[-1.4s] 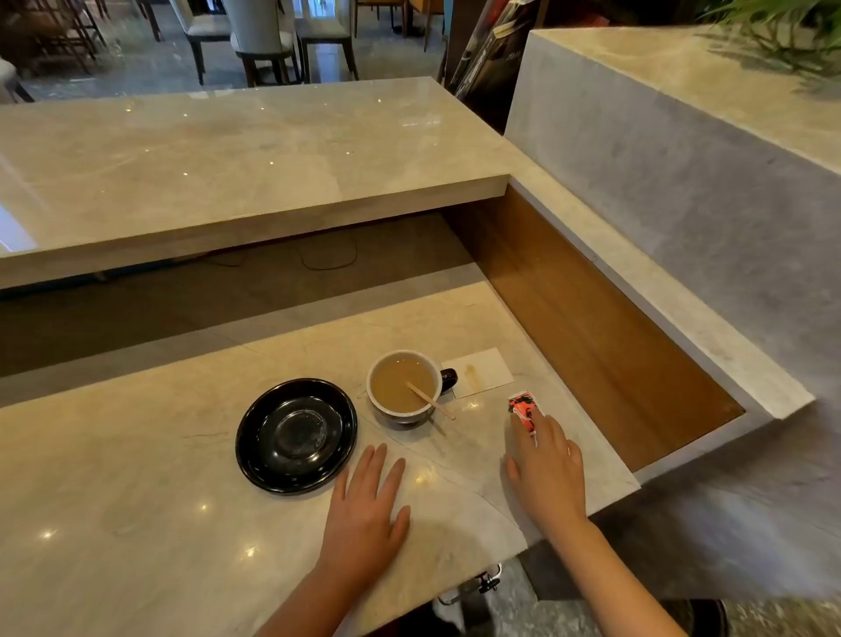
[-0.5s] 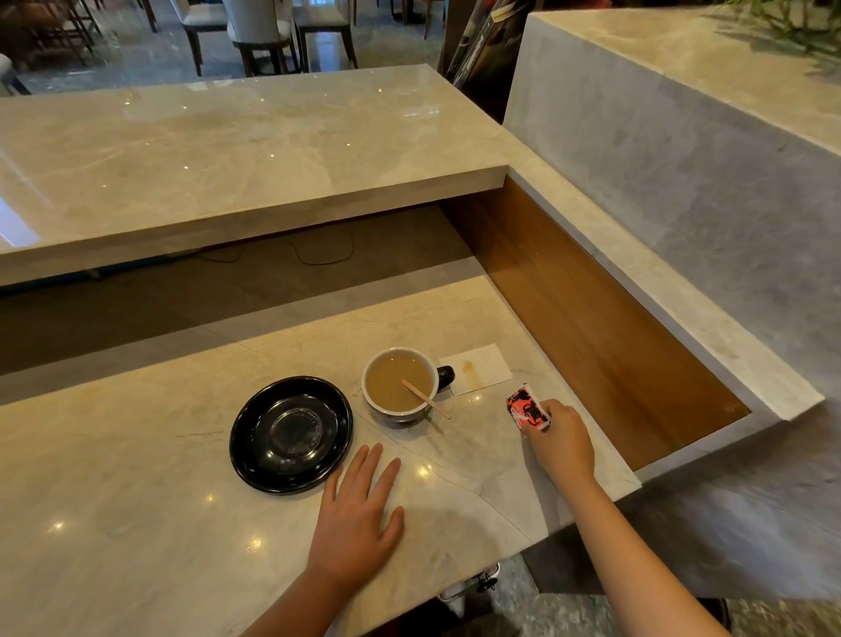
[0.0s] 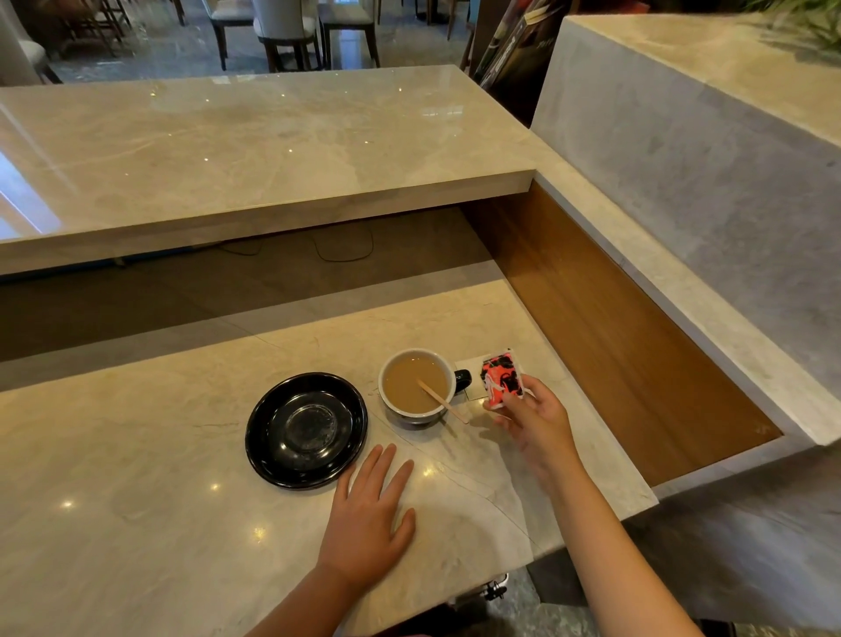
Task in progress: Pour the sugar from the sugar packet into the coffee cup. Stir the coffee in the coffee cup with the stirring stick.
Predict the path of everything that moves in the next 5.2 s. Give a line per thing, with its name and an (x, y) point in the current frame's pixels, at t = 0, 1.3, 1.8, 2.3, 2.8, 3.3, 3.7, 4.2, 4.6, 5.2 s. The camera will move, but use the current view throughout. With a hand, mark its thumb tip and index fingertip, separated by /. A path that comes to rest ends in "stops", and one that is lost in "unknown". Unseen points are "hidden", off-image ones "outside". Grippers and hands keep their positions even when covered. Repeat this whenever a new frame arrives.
red and black sugar packet: (501, 378) (460, 362) (517, 374) (548, 422) stops
wooden stirring stick: (439, 399) (439, 399) (439, 399) (439, 399) (439, 399) (439, 399) (435, 389) (428, 363) (426, 359) (438, 382)
right hand: (501, 394)/(500, 379) (478, 372)/(468, 367) (525, 393)/(526, 381) (565, 429)/(565, 421) (529, 445)/(525, 427) (495, 439)/(499, 405) (450, 399)/(447, 389) (451, 352)/(442, 346) (450, 346)/(437, 343) (463, 370)/(452, 368)

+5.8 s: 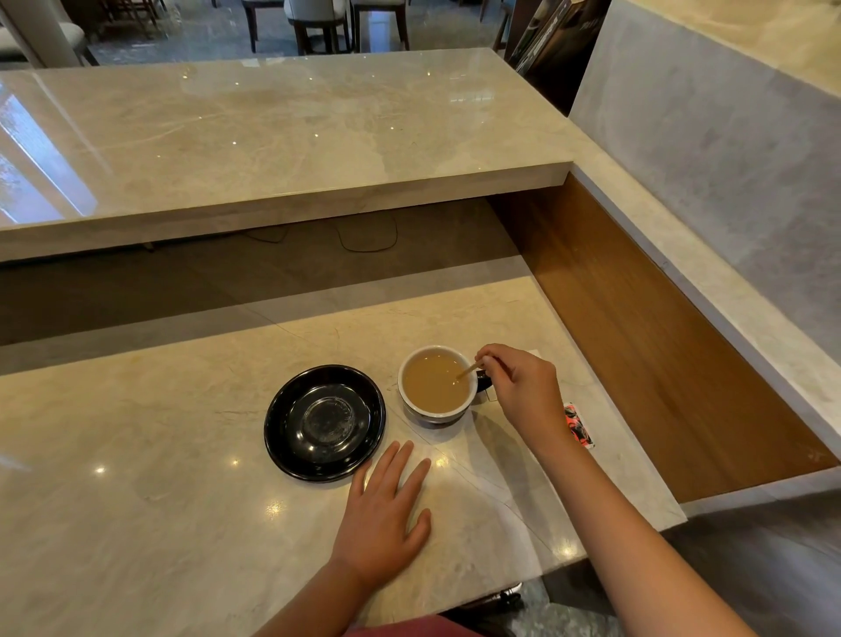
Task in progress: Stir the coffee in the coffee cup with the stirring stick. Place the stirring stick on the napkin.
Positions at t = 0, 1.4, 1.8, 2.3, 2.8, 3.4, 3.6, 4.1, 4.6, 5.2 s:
wooden stirring stick: (470, 369) (470, 387) (448, 378) (473, 375) (457, 387) (470, 385) (468, 398) (486, 401) (565, 384) (521, 388)
right hand: (490, 359)/(478, 362) (488, 369)/(473, 374) (475, 367)/(461, 365) (493, 369)/(479, 371) (481, 378)/(468, 373) (486, 385)/(476, 376) (488, 399)/(475, 392) (539, 397)/(524, 391) (618, 386)/(611, 375) (541, 423)/(534, 408)

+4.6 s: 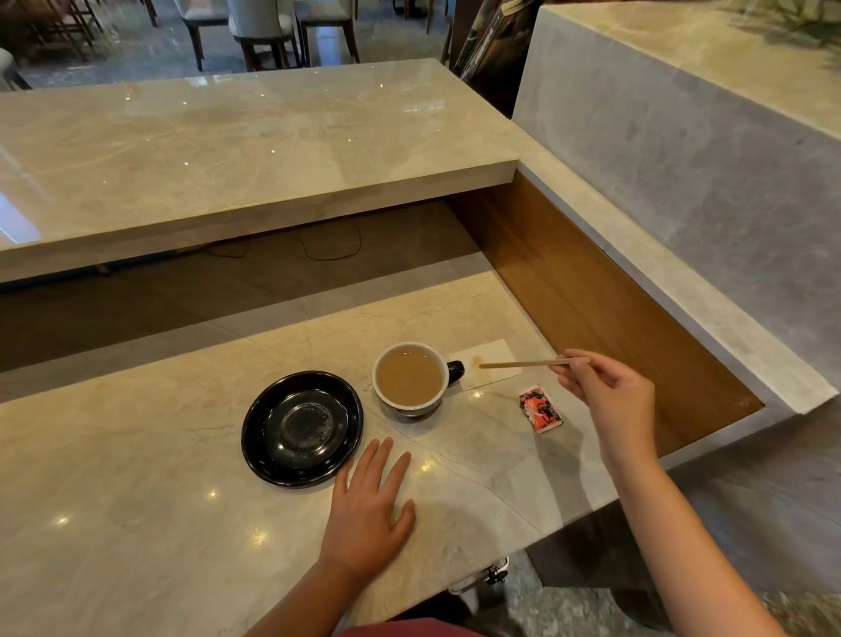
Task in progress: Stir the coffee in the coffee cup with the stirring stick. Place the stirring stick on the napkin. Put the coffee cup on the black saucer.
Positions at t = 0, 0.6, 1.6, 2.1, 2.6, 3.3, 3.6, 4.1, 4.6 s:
wooden stirring stick: (528, 364) (491, 375) (482, 383) stops
black and white coffee cup: (410, 380) (410, 380) (410, 380) (407, 378) (408, 381) (309, 392) (291, 407) (288, 413) (288, 416)
left hand: (410, 499)/(405, 453) (410, 497)/(405, 450) (411, 496)/(406, 446) (383, 530)/(385, 476) (376, 538)/(378, 480) stops
right hand: (575, 360)/(567, 350) (512, 405)/(503, 391) (478, 429)/(477, 403) (398, 419)/(384, 342) (397, 419)/(385, 351) (301, 439)/(278, 360) (285, 451)/(262, 378) (281, 456)/(260, 384) (284, 461)/(257, 383)

